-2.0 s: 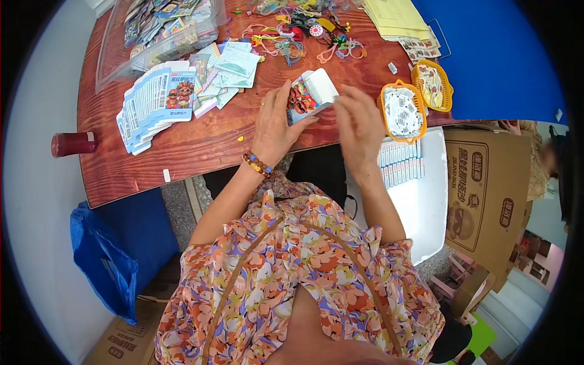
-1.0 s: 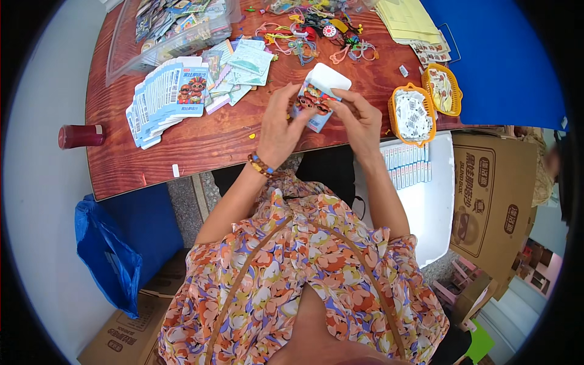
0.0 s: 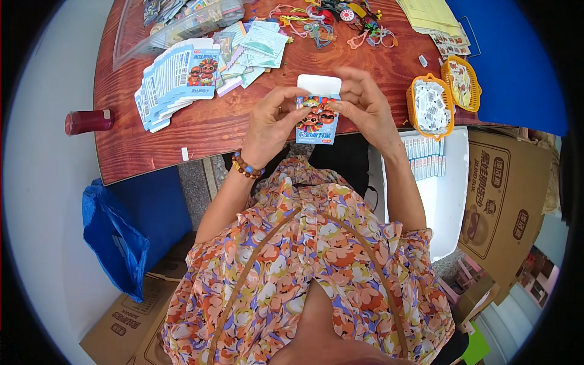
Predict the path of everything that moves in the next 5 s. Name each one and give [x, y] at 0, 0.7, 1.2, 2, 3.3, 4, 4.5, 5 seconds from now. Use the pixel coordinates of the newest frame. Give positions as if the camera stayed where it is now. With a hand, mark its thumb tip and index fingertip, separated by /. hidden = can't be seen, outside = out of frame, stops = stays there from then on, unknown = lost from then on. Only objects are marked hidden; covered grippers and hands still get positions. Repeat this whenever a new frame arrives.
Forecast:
blue cartoon-printed small box: [318, 114] [322, 129] [324, 133] [321, 137] [333, 132] [417, 177] [395, 192] hidden
left hand: [308, 110]/[308, 94] [313, 122]/[303, 93] [318, 128]/[311, 93] [318, 126]/[317, 103] [324, 124]/[327, 108] [338, 141]/[346, 119] [308, 140]/[314, 120] [222, 86]/[205, 73]
right hand: [334, 103]/[326, 90] [339, 110]/[326, 99] [339, 109]/[327, 103] [336, 128]/[327, 111] [346, 132]/[343, 108] [418, 180]/[419, 176] [398, 184]/[401, 183] [419, 187]/[423, 180]

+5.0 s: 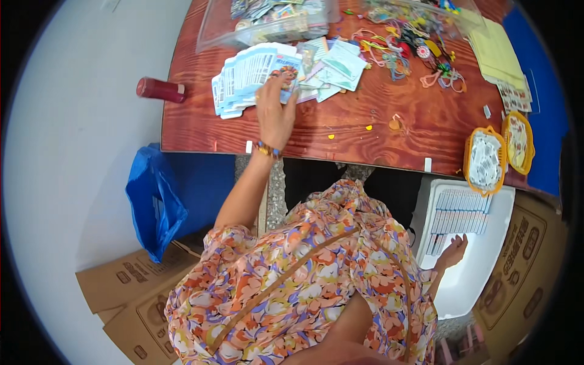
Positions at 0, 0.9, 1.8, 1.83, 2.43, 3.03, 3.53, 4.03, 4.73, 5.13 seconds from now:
blue cartoon-printed small box: [284, 78] [320, 117] [368, 122] [367, 124] [371, 147] [372, 160] [373, 164] [372, 168] [376, 171] [394, 133]
left hand: [297, 94]/[284, 78] [302, 109]/[295, 102] [373, 136]/[360, 109] [373, 137]/[361, 111] [366, 149]/[367, 115] [368, 160]/[370, 126] [369, 165]/[368, 127] [370, 168]/[377, 129] [372, 170]/[378, 140] [362, 138]/[354, 100]
right hand: [456, 240]/[462, 234] [372, 110]/[367, 90] [381, 130]/[388, 108] [382, 130]/[388, 108] [391, 135]/[388, 126] [395, 131]/[390, 125] [393, 142]/[386, 133] [394, 155]/[387, 134] [397, 157]/[392, 144] [412, 126]/[406, 118]

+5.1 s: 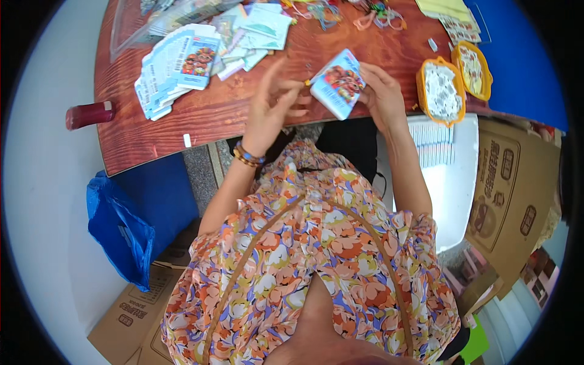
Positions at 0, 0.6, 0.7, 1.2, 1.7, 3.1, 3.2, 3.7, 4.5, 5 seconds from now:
blue cartoon-printed small box: [339, 84] [250, 87] [253, 88] [261, 75] [298, 75] [309, 62] [308, 62] [285, 70] [303, 64] [323, 69]
pale green paper packet: [266, 25] [266, 25] [269, 22] [282, 37] [307, 66] hidden hidden hidden hidden hidden
pink cord trinket: [363, 21] [363, 21] [363, 21] [363, 21] [363, 21] [323, 51] hidden hidden hidden hidden
grey-green cord trinket: hidden hidden hidden hidden hidden [333, 15] [333, 15] [315, 10] [314, 49] hidden
left hand: [305, 97]/[289, 59] [273, 100]/[235, 75] [275, 102]/[236, 76] [275, 93]/[242, 62] [300, 97]/[283, 53] [311, 89]/[291, 47] [309, 88]/[288, 47] [293, 93]/[264, 56] [306, 88]/[284, 49] [326, 93]/[308, 55]
right hand: [358, 73]/[349, 66] [281, 31]/[299, 15] [280, 35]/[300, 17] [320, 23]/[316, 20] [316, 51]/[313, 42] [338, 44]/[331, 44] [333, 45]/[325, 44] [317, 18]/[313, 15] [320, 50]/[321, 45] [442, 87]/[444, 84]

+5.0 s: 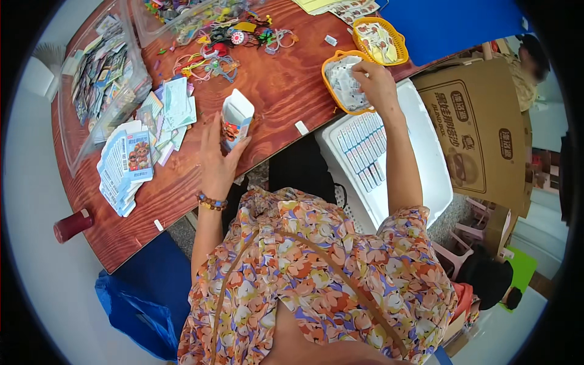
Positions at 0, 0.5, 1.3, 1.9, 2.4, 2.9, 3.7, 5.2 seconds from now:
blue cartoon-printed small box: [235, 120] [255, 126] [278, 115] [309, 99] [306, 97] [273, 105] [264, 108] [247, 137]
small white sachet: hidden hidden [359, 73] [344, 73] [329, 73] hidden hidden hidden
small cartoon sticker: hidden hidden hidden hidden hidden [382, 45] [274, 91] hidden
left hand: [246, 140]/[218, 114] [264, 146]/[236, 112] [282, 138]/[258, 100] [303, 124]/[290, 85] [304, 121]/[285, 84] [281, 126]/[256, 94] [272, 129]/[241, 93] [237, 143]/[225, 120]
right hand: [353, 74]/[355, 69] [356, 70]/[358, 72] [355, 71]/[359, 72] [349, 75]/[346, 72] [337, 74]/[330, 71] [383, 44]/[388, 38] [274, 95]/[275, 82] [262, 121]/[253, 112]

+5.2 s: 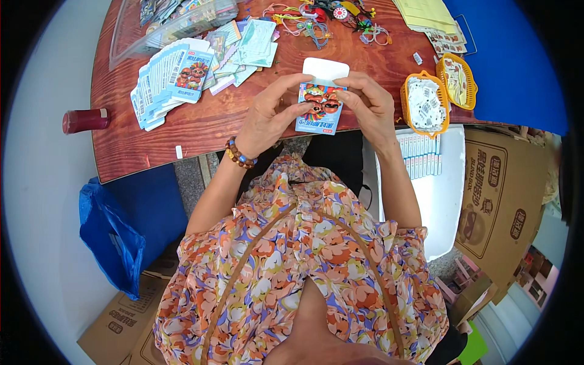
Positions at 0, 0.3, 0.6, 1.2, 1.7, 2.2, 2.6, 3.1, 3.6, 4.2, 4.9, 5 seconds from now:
blue cartoon-printed small box: [320, 104] [319, 116] [319, 123] [320, 128] [315, 131] [321, 138] [322, 134] [340, 146] [401, 192] hidden hidden hidden
blue cartoon-printed small box: [192, 75] [192, 75] [192, 75] [192, 75] [192, 75] [192, 75] [192, 75] [192, 75] [192, 75] [193, 77] [245, 102] [259, 108]
left hand: [308, 104]/[308, 77] [308, 114]/[309, 92] [309, 118]/[311, 94] [313, 123]/[303, 94] [311, 125]/[301, 99] [314, 132]/[312, 101] [315, 129]/[311, 99] [331, 141]/[340, 120] [315, 136]/[323, 113] [188, 83]/[156, 72] [220, 100]/[216, 88] [242, 108]/[236, 92]
right hand: [340, 96]/[336, 84] [338, 100]/[334, 91] [339, 98]/[328, 91] [337, 107]/[327, 99] [333, 117]/[325, 105] [328, 127]/[322, 111] [343, 127]/[337, 111] [351, 148]/[346, 135] [405, 190]/[407, 192] [414, 184]/[418, 175] [291, 80]/[284, 60] [282, 76]/[276, 60]

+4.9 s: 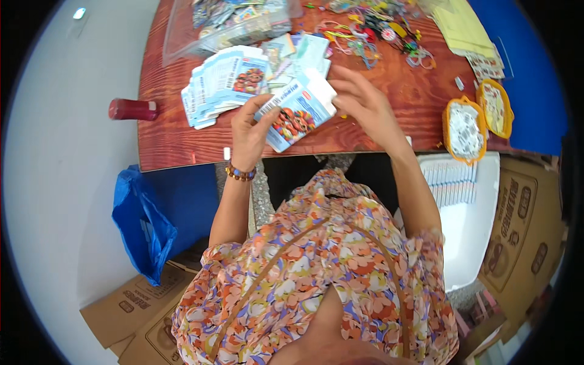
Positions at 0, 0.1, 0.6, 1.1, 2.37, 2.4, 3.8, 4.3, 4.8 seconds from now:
blue cartoon-printed small box: [297, 114] [310, 121] [332, 110] [350, 121] [353, 143] [352, 145] [352, 159] [357, 159] [355, 155]
left hand: [273, 109]/[270, 97] [294, 119]/[289, 103] [337, 133]/[319, 94] [345, 124]/[334, 99] [344, 147]/[340, 109] [344, 149]/[341, 111] [346, 157]/[340, 121] [349, 158]/[351, 118] [347, 151]/[351, 116]
right hand: [342, 97]/[336, 78] [334, 93]/[328, 76] [360, 96]/[359, 79] [365, 112]/[365, 94] [372, 131]/[365, 117] [372, 131]/[365, 118] [372, 140]/[364, 129] [370, 143]/[362, 128] [374, 140]/[370, 126]

